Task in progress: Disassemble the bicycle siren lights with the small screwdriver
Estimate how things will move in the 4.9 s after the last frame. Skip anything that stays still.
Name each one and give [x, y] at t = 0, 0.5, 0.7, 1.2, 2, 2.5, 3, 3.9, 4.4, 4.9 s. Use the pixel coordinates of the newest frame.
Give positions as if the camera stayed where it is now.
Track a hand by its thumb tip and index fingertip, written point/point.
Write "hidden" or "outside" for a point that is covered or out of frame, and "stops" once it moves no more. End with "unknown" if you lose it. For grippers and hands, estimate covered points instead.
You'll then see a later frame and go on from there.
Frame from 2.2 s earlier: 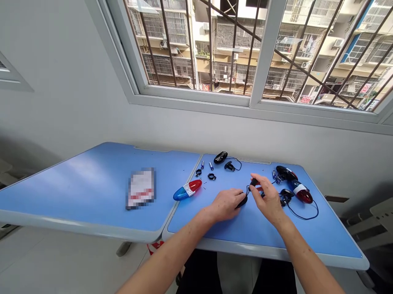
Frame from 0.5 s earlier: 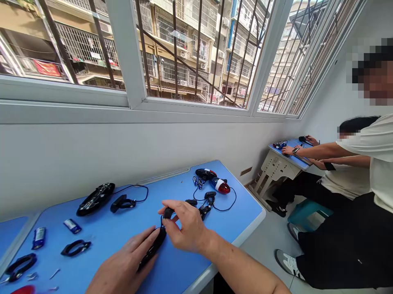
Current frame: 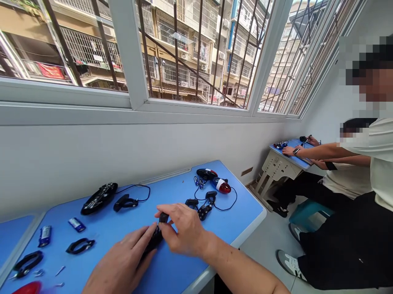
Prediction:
left hand: [153, 247]/[159, 233] [147, 246]/[155, 244] [148, 247]/[154, 249] [150, 244]/[159, 237] [152, 248]/[159, 232] [151, 252]/[160, 233] [151, 249]/[156, 232] [154, 251]/[157, 233] [154, 251]/[158, 232] [148, 252]/[160, 230]
right hand: [162, 224]/[153, 209] [159, 228]/[148, 214] [158, 228]/[148, 215] [160, 228]/[150, 216] [160, 228]/[153, 214] [166, 226]/[164, 209] [165, 226]/[165, 208] [165, 226]/[165, 208] [165, 225]/[164, 208] [161, 229]/[158, 212]

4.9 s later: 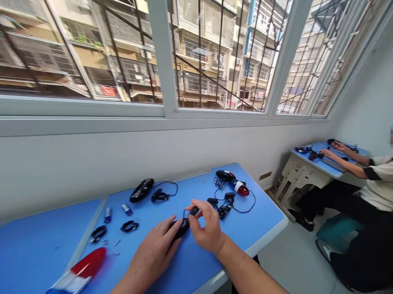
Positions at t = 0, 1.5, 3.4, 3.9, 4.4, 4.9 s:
left hand: [179, 237]/[187, 220] [178, 244]/[186, 227] [173, 243]/[184, 232] [180, 242]/[186, 229] stops
right hand: [190, 218]/[189, 202] [197, 215]/[192, 201] [183, 215]/[172, 206] [185, 217]/[180, 208] [195, 210]/[190, 198] [196, 212]/[188, 200]

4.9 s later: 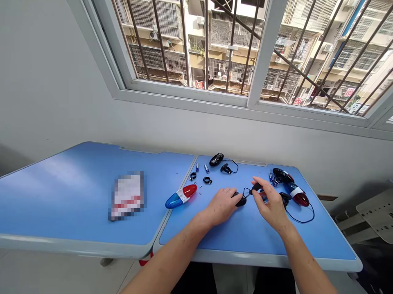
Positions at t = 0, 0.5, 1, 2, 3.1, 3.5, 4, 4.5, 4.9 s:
small black screwdriver: [255, 189] [257, 191] [258, 191] [260, 198] [264, 202] [264, 199] [261, 191] [258, 186] [257, 186]
left hand: [234, 207]/[241, 199] [234, 207]/[241, 199] [235, 207]/[241, 199] [233, 205]/[238, 198] [233, 196]/[242, 191] [234, 203]/[241, 196] [237, 208]/[244, 198] stops
right hand: [256, 191]/[252, 179] [258, 193]/[253, 180] [258, 194]/[255, 181] [262, 201]/[257, 194] [267, 206]/[264, 198] [266, 203]/[262, 193] [262, 193]/[257, 182] [256, 187]/[254, 177] [257, 187]/[253, 177]

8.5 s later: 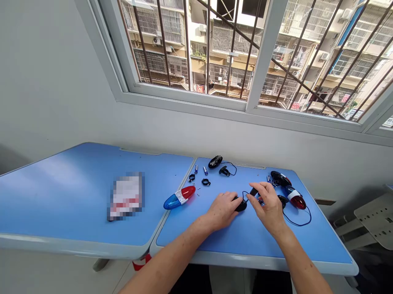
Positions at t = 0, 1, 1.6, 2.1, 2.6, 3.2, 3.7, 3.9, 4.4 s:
small black screwdriver: [253, 193] [255, 194] [253, 193] [252, 194] [271, 195] [274, 205] [273, 207] [273, 208] [280, 208]
black oval siren base with wired switch: [239, 205] [239, 205] [240, 205] [239, 205] [238, 205] [232, 208] [231, 211] [231, 210] [238, 214]
left hand: [235, 213]/[242, 204] [235, 212]/[242, 203] [235, 213]/[242, 204] [235, 212]/[241, 205] [234, 213]/[241, 201] [234, 205]/[240, 195] [210, 209]/[238, 199] [221, 207]/[245, 210] [235, 222]/[239, 210]
right hand: [252, 194]/[249, 184] [254, 195]/[250, 186] [251, 195]/[249, 184] [252, 199]/[248, 185] [269, 197]/[271, 187] [274, 206]/[277, 198] [272, 208]/[275, 200] [272, 209]/[276, 201] [280, 210]/[284, 201]

